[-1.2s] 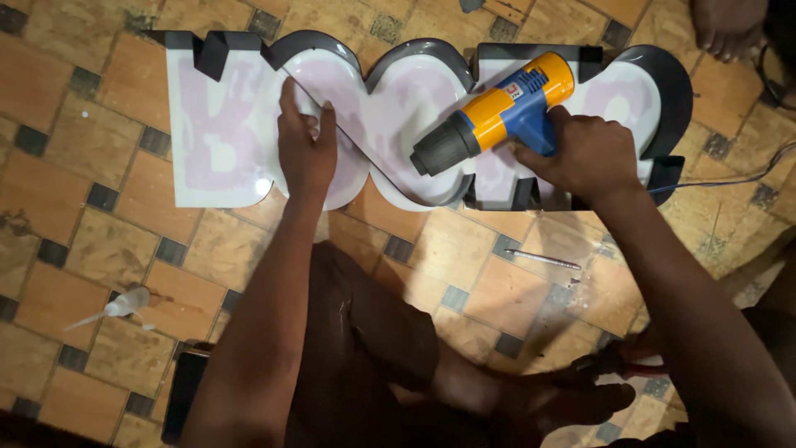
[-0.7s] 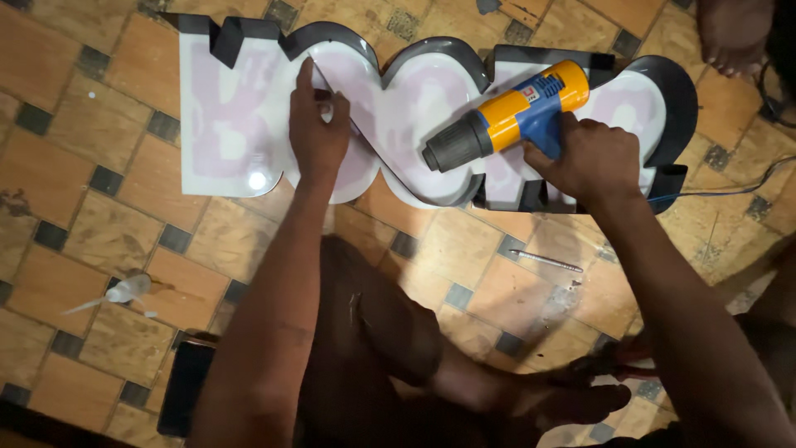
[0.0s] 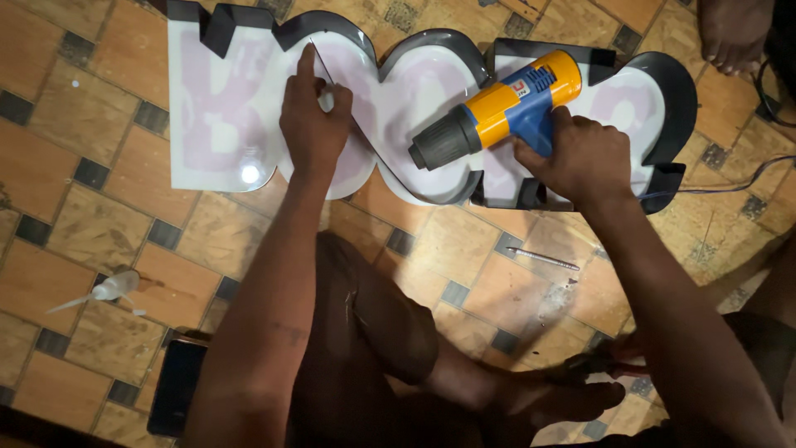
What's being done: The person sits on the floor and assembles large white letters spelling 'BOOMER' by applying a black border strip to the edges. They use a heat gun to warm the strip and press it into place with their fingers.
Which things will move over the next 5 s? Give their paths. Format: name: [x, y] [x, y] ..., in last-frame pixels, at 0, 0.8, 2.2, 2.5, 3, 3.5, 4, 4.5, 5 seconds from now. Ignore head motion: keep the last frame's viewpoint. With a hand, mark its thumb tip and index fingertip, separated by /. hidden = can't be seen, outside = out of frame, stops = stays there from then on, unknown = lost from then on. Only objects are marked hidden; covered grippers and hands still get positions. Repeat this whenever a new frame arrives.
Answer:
right hand: [516, 146]/[564, 133] [518, 139]/[567, 123] [536, 146]/[586, 119] [532, 148]/[580, 123] [529, 146]/[579, 127] [525, 145]/[574, 127] [523, 143]/[571, 126] stops

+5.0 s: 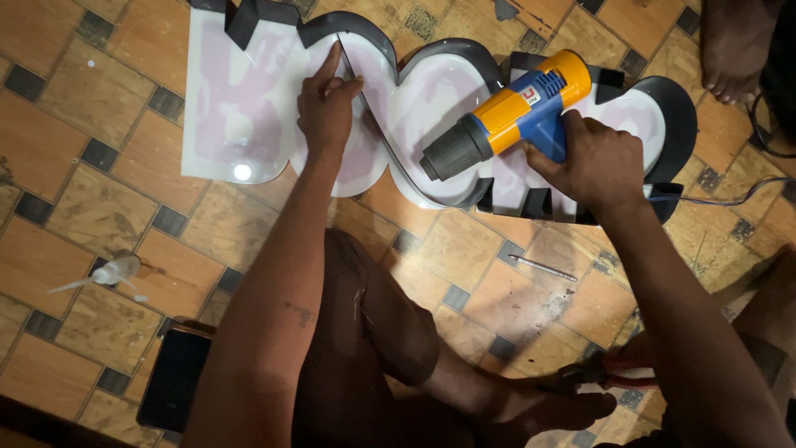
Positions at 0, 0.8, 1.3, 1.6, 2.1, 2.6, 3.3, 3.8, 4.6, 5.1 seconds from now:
yellow and blue heat gun: [515, 115] [520, 116] [543, 116] [542, 118] [535, 112] [535, 103] [545, 106] [535, 103] [551, 108] [564, 91]
left hand: [362, 84]/[338, 47] [363, 85]/[337, 45] [364, 84]/[339, 45] [365, 84]/[339, 46] [364, 84]/[339, 44] [365, 82]/[340, 46] [362, 79]/[351, 97] stops
right hand: [527, 152]/[573, 137] [531, 154]/[577, 137] [556, 150]/[599, 124] [553, 154]/[597, 131] [543, 150]/[589, 136] [539, 142]/[585, 135] [551, 145]/[599, 129] [540, 143]/[590, 127] [565, 149]/[614, 107] [591, 131]/[642, 73]

